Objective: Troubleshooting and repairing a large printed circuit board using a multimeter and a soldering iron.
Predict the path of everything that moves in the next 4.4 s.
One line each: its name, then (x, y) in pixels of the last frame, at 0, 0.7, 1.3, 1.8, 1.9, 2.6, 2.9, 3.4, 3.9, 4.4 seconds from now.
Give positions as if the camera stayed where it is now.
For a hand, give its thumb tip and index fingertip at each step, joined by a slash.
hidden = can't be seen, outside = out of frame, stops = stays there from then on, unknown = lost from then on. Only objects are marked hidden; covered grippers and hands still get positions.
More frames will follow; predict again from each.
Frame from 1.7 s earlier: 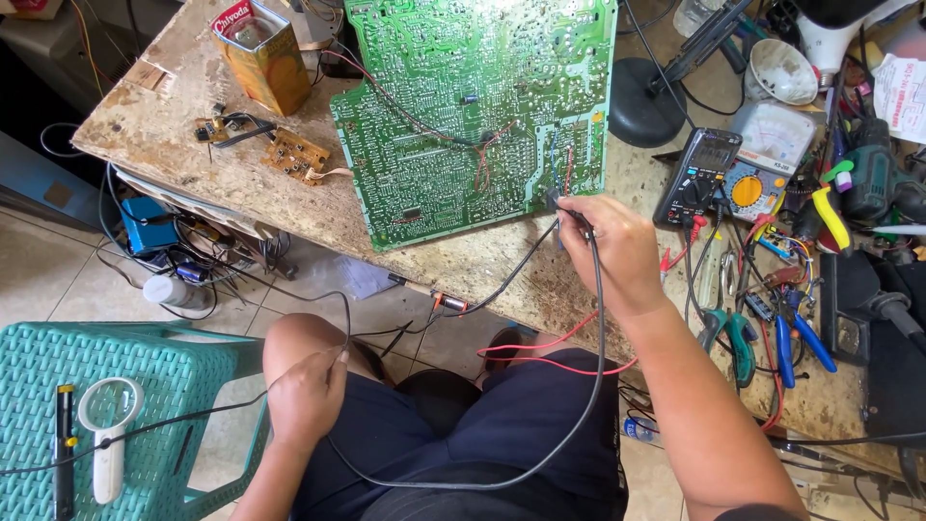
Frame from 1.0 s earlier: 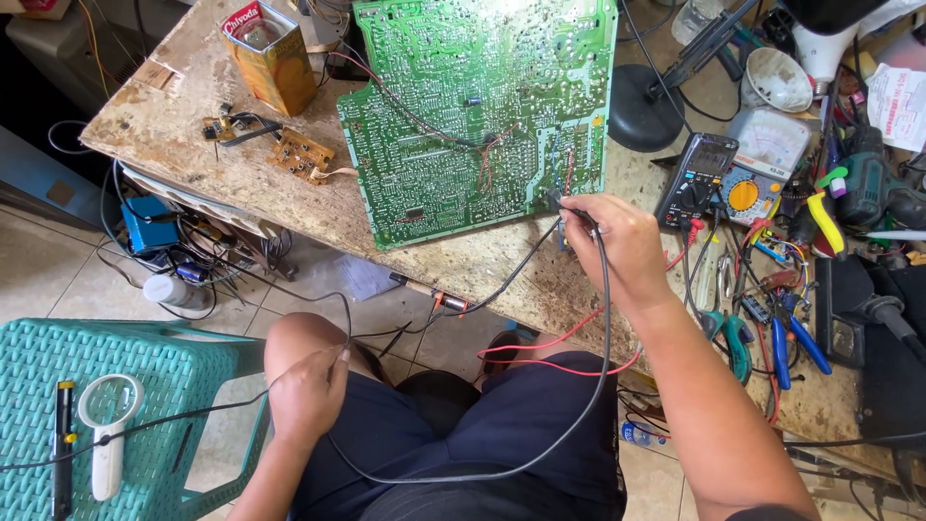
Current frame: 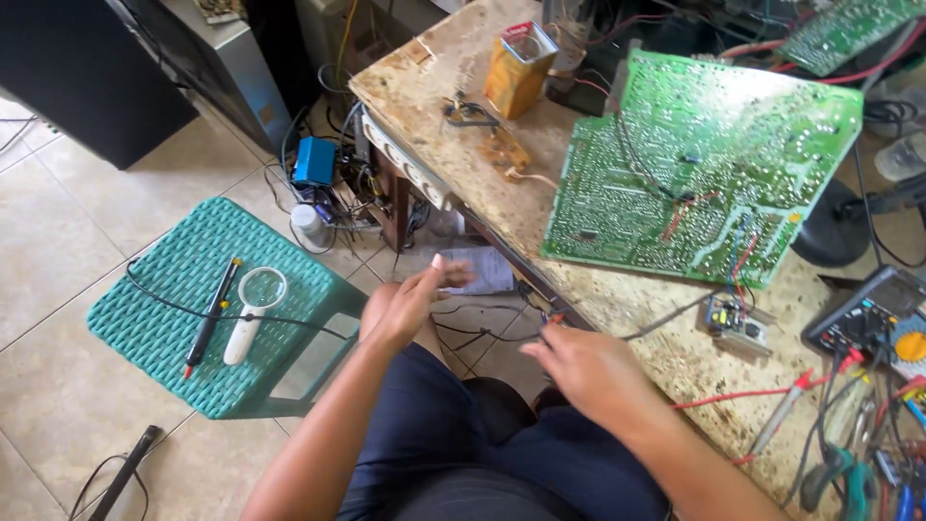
grey and black soldering iron: hidden hidden hidden hidden hidden hidden hidden outside outside (923, 327)
black power cord: (644, 331) (641, 342) (651, 323) (651, 323) (651, 323) (708, 317) (713, 305) (698, 269) (711, 283) (706, 284)
left hand: (440, 252)/(468, 262) (425, 203)/(424, 206) (425, 258)/(416, 252) (455, 319)/(443, 292) (474, 320)/(466, 309) (751, 336)/(756, 321) (758, 279)/(751, 275) (770, 262)/(736, 269) (770, 283)/(752, 282) (767, 283)/(743, 285)
right hand: (529, 351)/(552, 355) (450, 296)/(455, 273) (499, 417)/(495, 407) (728, 438)/(711, 426) (902, 478)/(891, 479) unknown

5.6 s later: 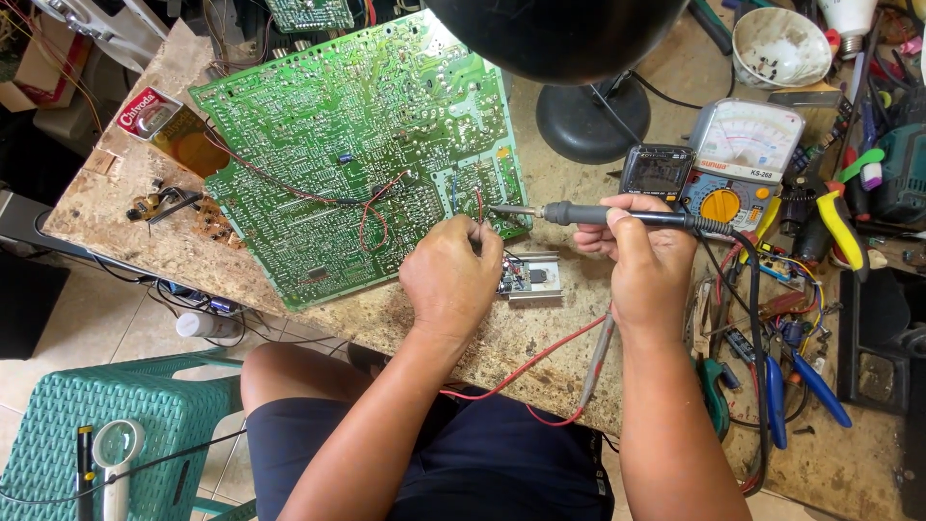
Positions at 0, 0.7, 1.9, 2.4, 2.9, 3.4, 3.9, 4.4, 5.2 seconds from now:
grey and black soldering iron: (615, 216) (630, 215) (632, 214) (632, 216) (607, 213) (598, 212) (598, 212) (611, 209) (574, 217)
left hand: (484, 229)/(480, 248) (484, 243)/(476, 250) (489, 239)/(472, 249) (500, 250)/(488, 266) (485, 231)/(481, 240) (483, 226)/(476, 235) (481, 225)/(473, 235) (469, 234)/(466, 241) (470, 241)/(464, 249)
right hand: (615, 213)/(605, 202) (635, 215)/(627, 201) (636, 215)/(624, 200) (637, 214)/(624, 199) (605, 213)/(598, 199) (596, 212)/(590, 200) (595, 210)/(590, 197) (613, 209)/(605, 192) (573, 224)/(570, 201)

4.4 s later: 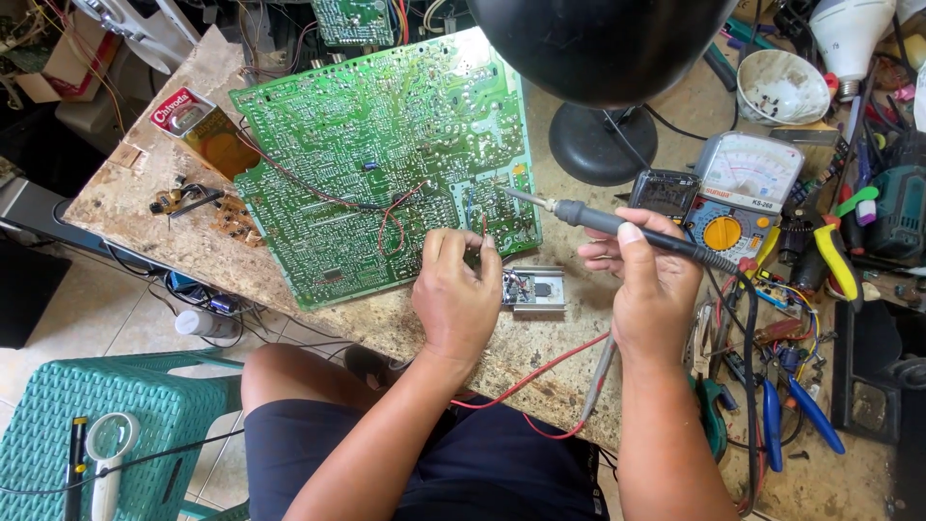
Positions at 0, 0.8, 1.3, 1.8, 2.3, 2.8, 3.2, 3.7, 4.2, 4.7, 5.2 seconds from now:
grey and black soldering iron: (622, 227) (587, 233) (583, 233) (589, 231) (676, 215) (709, 212) (640, 211) (574, 209) (567, 211) (640, 219) (643, 220)
small circuit module with metal heatsink: (532, 291) (532, 291) (532, 291) (531, 291) (566, 321) (590, 334) (581, 337) stops
left hand: (484, 244)/(481, 251) (485, 251)/(479, 258) (485, 251)/(480, 256) (489, 258)/(483, 259) (539, 309)/(530, 311) (543, 358)/(529, 361) (334, 327)/(306, 318) (308, 311)/(303, 306) (282, 299)/(276, 295) (268, 339)/(260, 335) (277, 368)/(258, 360)
right hand: (625, 227)/(618, 211) (586, 239)/(584, 218) (582, 239)/(580, 218) (589, 238)/(590, 217) (695, 234)/(692, 207) (727, 236)/(731, 210) (616, 238)/(617, 215) (531, 255)/(549, 208) (528, 263)/(542, 214) (631, 239)/(649, 195) (656, 240)/(664, 204)

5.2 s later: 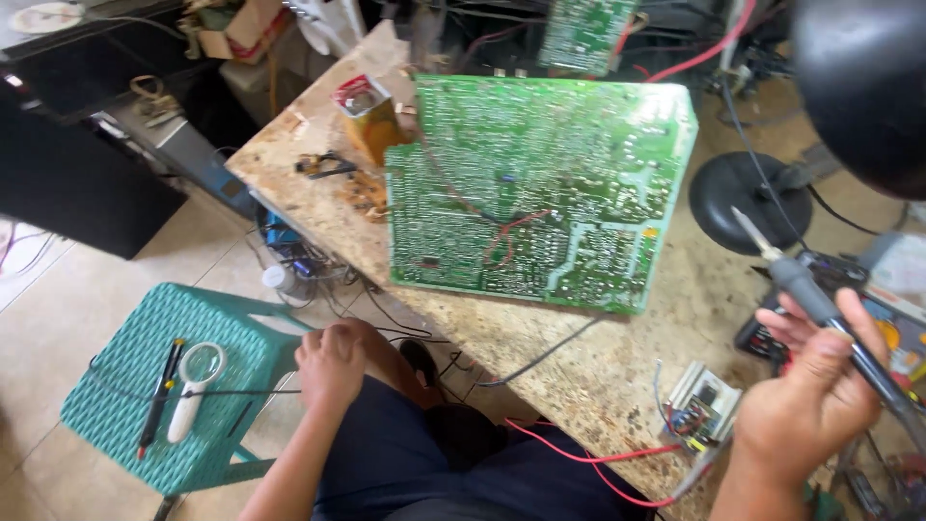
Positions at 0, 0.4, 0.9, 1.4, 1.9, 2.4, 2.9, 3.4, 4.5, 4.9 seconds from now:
grey and black soldering iron: (817, 307) (828, 313) (843, 321) (845, 323) (847, 322) (849, 330) (834, 322) stops
white magnifying glass: (194, 389) (194, 389) (194, 374) (175, 367) (146, 363) (404, 318) (588, 282) (584, 279) (590, 280) (592, 282)
left hand: (356, 343)/(340, 331) (313, 348)/(293, 343) (229, 367)/(170, 368) (208, 350)/(162, 360) (188, 345)/(122, 354) (439, 333)/(388, 274) (575, 289)/(591, 239) (572, 281)/(587, 237) (583, 282)/(595, 235) (585, 282)/(596, 235)

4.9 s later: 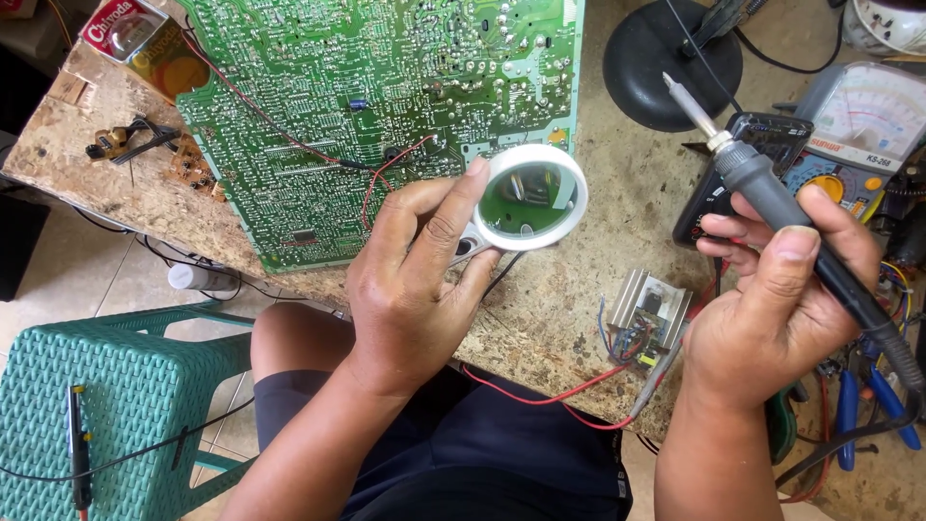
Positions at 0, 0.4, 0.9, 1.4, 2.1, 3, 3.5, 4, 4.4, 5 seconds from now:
white magnifying glass: (486, 232) (490, 236) (481, 234) (483, 235) (486, 237) (471, 236) (470, 240) (469, 241) (477, 239) (488, 235)
left hand: (486, 227)/(474, 168) (487, 234)/(479, 175) (480, 235)/(466, 174) (484, 236)/(471, 174) (486, 237)/(474, 177) (473, 230)/(454, 177) (474, 233)/(455, 181) (472, 234)/(455, 183) (480, 237)/(463, 180) (489, 234)/(474, 175)

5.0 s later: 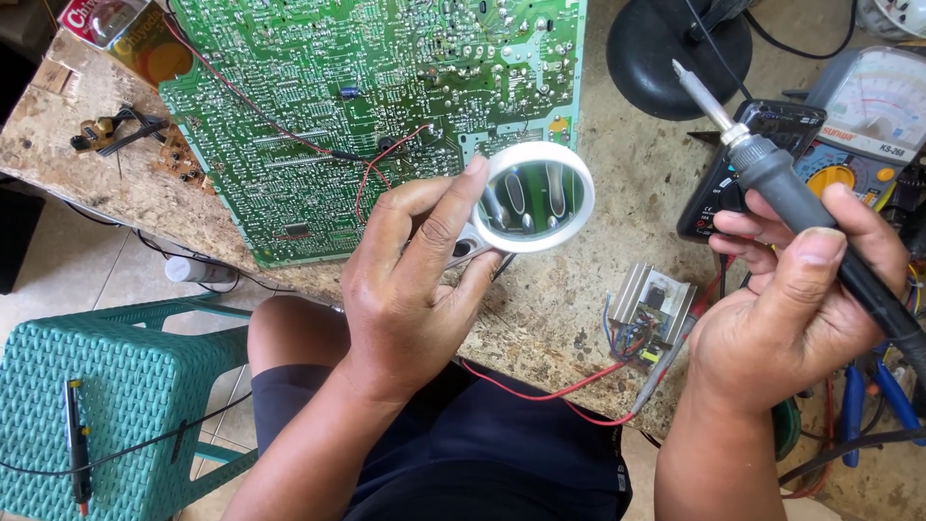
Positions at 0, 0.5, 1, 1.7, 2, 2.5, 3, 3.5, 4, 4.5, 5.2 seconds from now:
grey and black soldering iron: (802, 211) (801, 211) (803, 211) (800, 208) (816, 208) (744, 257) (670, 264) (664, 261) (659, 252) (670, 255) (700, 254)
white magnifying glass: (486, 232) (485, 232) (485, 233) (485, 236) (516, 283) (534, 331) stops
left hand: (488, 229)/(472, 169) (489, 231)/(471, 169) (485, 232)/(470, 170) (490, 235)/(472, 174) (521, 295)/(506, 221) (535, 285)/(523, 244) (523, 110)/(516, 120) (519, 119)/(508, 122) (522, 116)/(514, 118) (515, 114)/(511, 113) (503, 176)/(500, 172)
right hand: (824, 238)/(834, 196) (821, 237)/(833, 196) (825, 239)/(836, 195) (824, 237)/(835, 193) (841, 238)/(854, 198) (727, 255)/(740, 225) (643, 257)/(650, 227) (644, 246)/(646, 228) (643, 244)/(645, 226) (657, 247)/(660, 226) (686, 255)/(696, 226)

